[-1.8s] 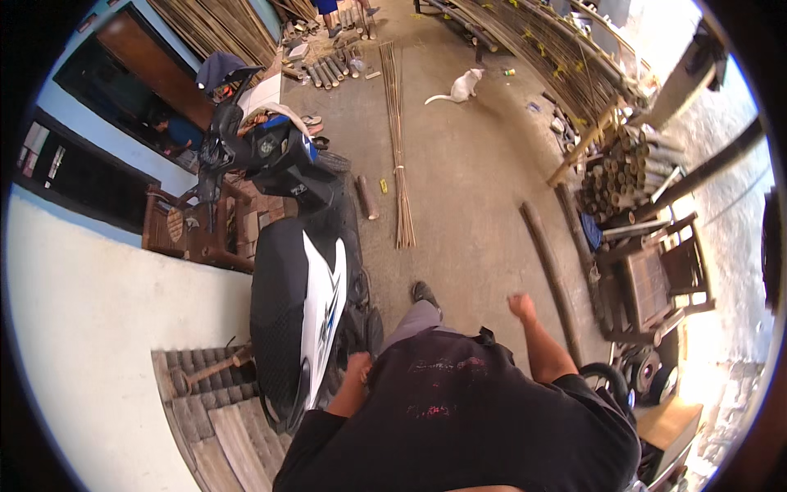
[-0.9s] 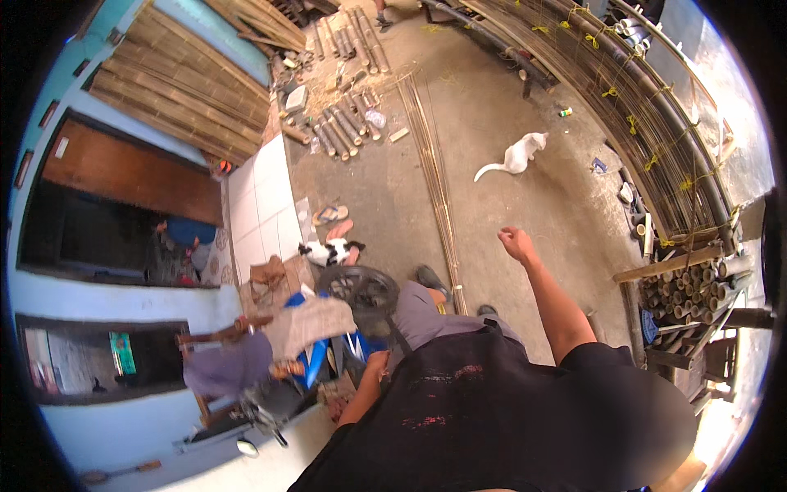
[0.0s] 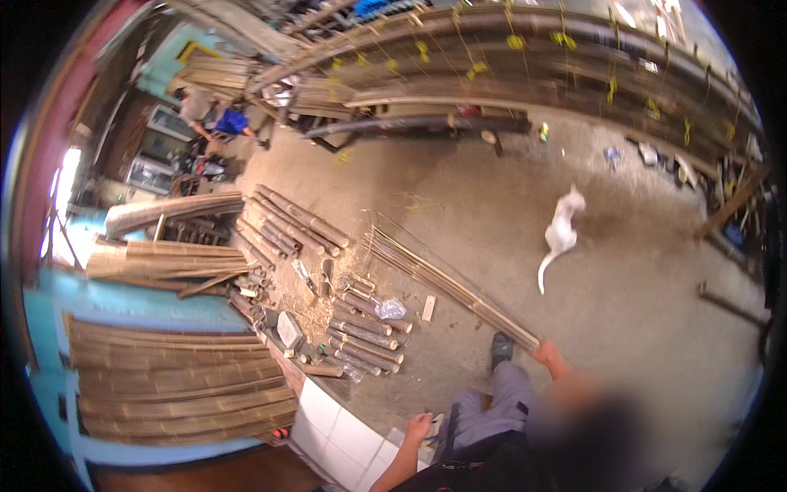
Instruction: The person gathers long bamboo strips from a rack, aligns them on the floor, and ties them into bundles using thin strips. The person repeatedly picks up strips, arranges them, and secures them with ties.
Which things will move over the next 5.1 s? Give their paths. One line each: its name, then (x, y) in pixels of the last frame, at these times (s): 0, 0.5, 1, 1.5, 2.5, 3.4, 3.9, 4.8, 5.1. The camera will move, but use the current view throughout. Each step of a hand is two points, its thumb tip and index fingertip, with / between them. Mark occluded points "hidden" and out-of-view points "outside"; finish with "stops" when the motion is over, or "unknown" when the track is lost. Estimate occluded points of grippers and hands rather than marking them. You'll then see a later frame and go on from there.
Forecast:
bundle of long bamboo strips: (457, 289) (457, 289) (483, 329) (482, 321) (342, 328) (257, 312) (285, 286) (413, 229) (392, 184)
thin pale tie strip: (603, 395) (603, 395) (608, 399) (607, 394) (520, 367) (458, 337) (457, 337) (631, 325) (631, 299)
left hand: (430, 414)/(427, 415) (438, 378)/(424, 367) (416, 369)/(405, 354) (411, 366)/(402, 355) (327, 305)/(354, 306) (277, 283)/(312, 294) (289, 266)/(297, 284) (204, 158)/(240, 118) (240, 119)/(261, 87)
right hand: (527, 354)/(537, 344) (491, 330)/(508, 315) (492, 339)/(498, 329) (483, 330)/(489, 318) (309, 326)/(318, 298) (230, 320)/(233, 290) (271, 308)/(278, 252) (488, 281)/(506, 260) (465, 255)/(493, 219)

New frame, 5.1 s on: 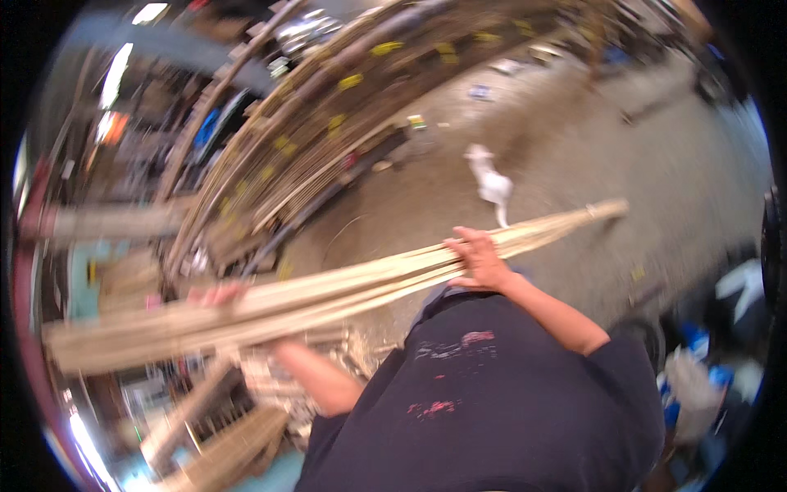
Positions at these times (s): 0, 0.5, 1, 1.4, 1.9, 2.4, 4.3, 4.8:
bundle of long bamboo strips: (363, 285) (286, 309) (276, 320) (260, 319) (254, 323) (269, 305) (394, 309) (456, 273)
thin pale tie strip: (592, 212) (522, 261) (483, 276) (450, 292) (450, 297) (481, 256) (553, 242) (566, 217)
left hand: (201, 329)/(193, 291) (208, 324)/(208, 265) (209, 328)/(206, 275) (216, 309)/(210, 274) (206, 354)/(189, 306) (197, 323)/(185, 294) (197, 314)/(194, 299) (243, 322)/(236, 295)
right hand: (451, 283)/(449, 241) (374, 288)/(365, 255) (326, 275)/(326, 268) (360, 238)/(364, 228) (359, 319)/(332, 270) (362, 298)/(336, 262) (386, 327)/(385, 309) (424, 308)/(419, 288)

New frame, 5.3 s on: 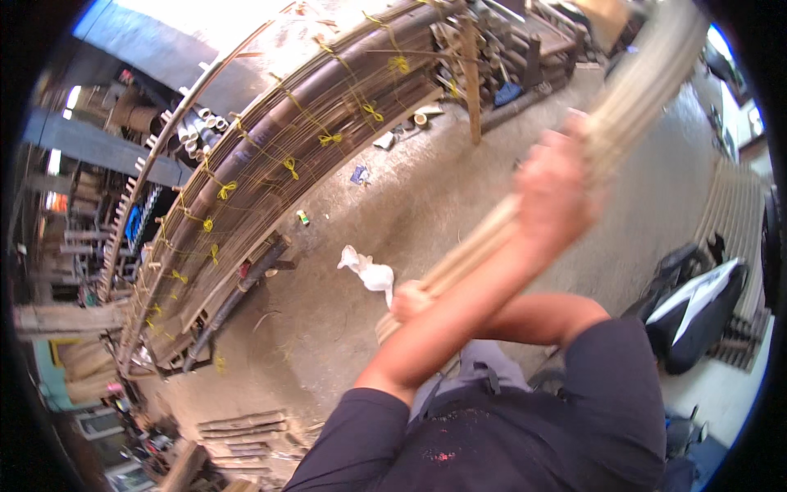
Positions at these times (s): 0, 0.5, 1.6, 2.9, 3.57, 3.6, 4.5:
bundle of long bamboo strips: (430, 285) (426, 329) (417, 329) (316, 361) (259, 380) (259, 380) (252, 386)
thin pale tie strip: (409, 324) (410, 313) (403, 301) (409, 308) (368, 324) (365, 324) hidden
left hand: (593, 185)/(560, 116) (441, 310)/(445, 315) (483, 336)/(471, 314) (402, 351)/(395, 338) (321, 394)/(317, 380) (322, 393)/(319, 379) (276, 402)/(272, 390)
right hand: (400, 323)/(398, 314) (543, 294)/(533, 281) (572, 280)/(559, 261) (430, 408)/(423, 379) (346, 377)/(344, 371) (347, 380)/(345, 373) (297, 390)/(298, 383)

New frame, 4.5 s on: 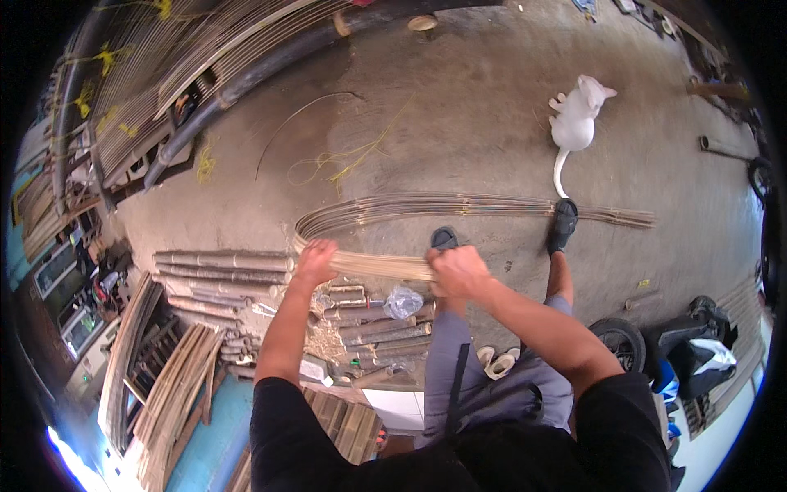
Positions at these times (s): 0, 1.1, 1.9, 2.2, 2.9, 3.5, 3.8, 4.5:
bundle of long bamboo strips: (305, 240) (418, 363) (527, 412) (584, 393) (680, 431) (683, 476) (672, 482) outside
thin pale tie strip: hidden (657, 319) (703, 374) (723, 386) hidden hidden hidden hidden
left hand: (337, 269)/(336, 246) (105, 469)/(102, 455) (111, 441)/(105, 415) (120, 400)/(123, 377) (668, 469)/(671, 460) (652, 491)/(653, 482) outside/(644, 487) outside

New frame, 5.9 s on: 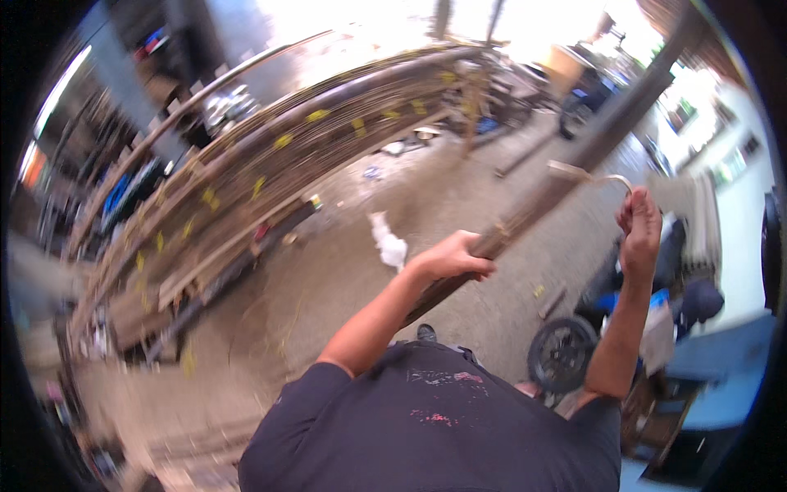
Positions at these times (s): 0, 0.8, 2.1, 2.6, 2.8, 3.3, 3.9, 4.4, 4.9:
bundle of long bamboo strips: (480, 252) (505, 249) (547, 174) (514, 192) (497, 218) (524, 205) (512, 245) (510, 243) (504, 248)
thin pale tie strip: (590, 176) (740, 344) hidden hidden hidden (516, 231) stops
left hand: (498, 271)/(494, 265) (506, 270)/(499, 267) (541, 198)/(528, 179) (524, 203)/(515, 190) (523, 214)/(514, 202) (547, 217)/(536, 224) (597, 251)/(596, 258) (566, 294)/(568, 306) (555, 289)/(557, 303)
right hand: (616, 205)/(606, 210) (734, 289)/(734, 276) (557, 160)/(544, 162) (574, 147)/(561, 141) (572, 158)/(567, 167) (565, 171)/(565, 172) (555, 211)/(556, 210) (542, 222)/(542, 221) (537, 224)/(536, 226)

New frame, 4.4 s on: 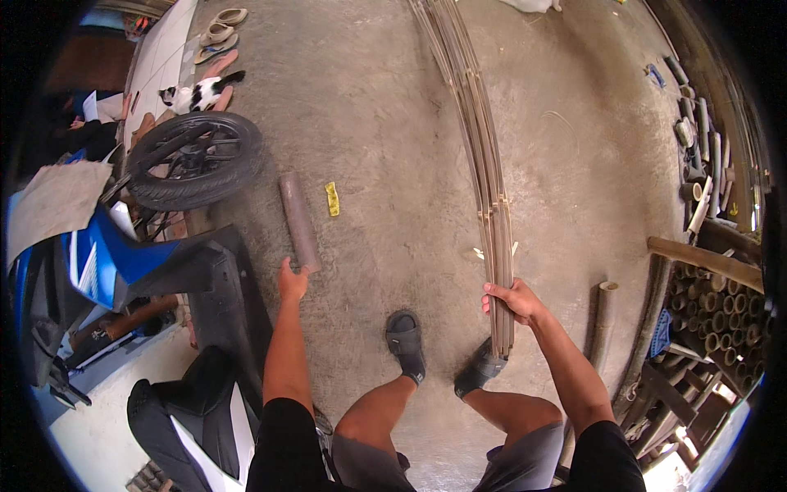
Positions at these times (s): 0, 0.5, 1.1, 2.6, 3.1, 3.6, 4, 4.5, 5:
bundle of long bamboo strips: (482, 154) (474, 139) (457, 131) (469, 188) (470, 192) (471, 197) (472, 197) (471, 199) (475, 206)
short brown bamboo tube: (299, 221) (322, 211) (486, 257) (493, 261) stops
left hand: (305, 270)/(285, 261) (332, 256)/(306, 244) (452, 248)/(448, 234) (459, 248)/(447, 222) (479, 276)/(485, 252) (470, 272)/(475, 248) (463, 260)/(451, 229) (462, 255)/(454, 235) (475, 257)/(475, 251)
right hand: (487, 289)/(488, 293) (487, 279)/(485, 279) (470, 287)/(468, 285) (502, 299)/(504, 290) (495, 297)/(501, 292) (500, 297)/(504, 284) (499, 293)/(504, 282) (482, 300)/(497, 283) (481, 304)/(482, 297)

